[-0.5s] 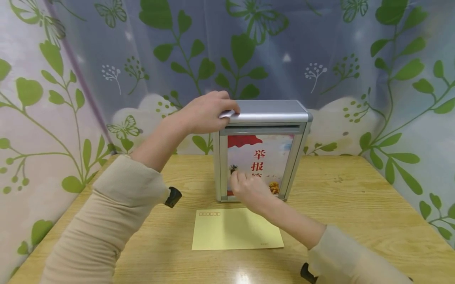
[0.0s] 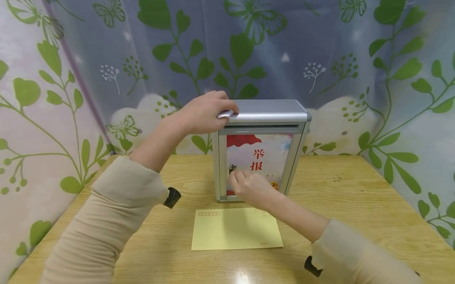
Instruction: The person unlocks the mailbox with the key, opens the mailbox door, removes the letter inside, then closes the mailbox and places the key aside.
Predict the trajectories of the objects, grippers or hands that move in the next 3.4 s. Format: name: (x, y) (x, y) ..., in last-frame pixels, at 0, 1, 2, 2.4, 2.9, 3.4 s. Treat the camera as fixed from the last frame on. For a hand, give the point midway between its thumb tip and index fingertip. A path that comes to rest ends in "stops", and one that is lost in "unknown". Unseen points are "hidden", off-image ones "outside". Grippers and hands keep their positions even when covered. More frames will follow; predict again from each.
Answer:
black-headed key: (232, 169) (234, 168) (236, 177) (262, 197) (291, 217) (290, 219)
right hand: (234, 174) (233, 172) (233, 179) (258, 198) (284, 216) (283, 218)

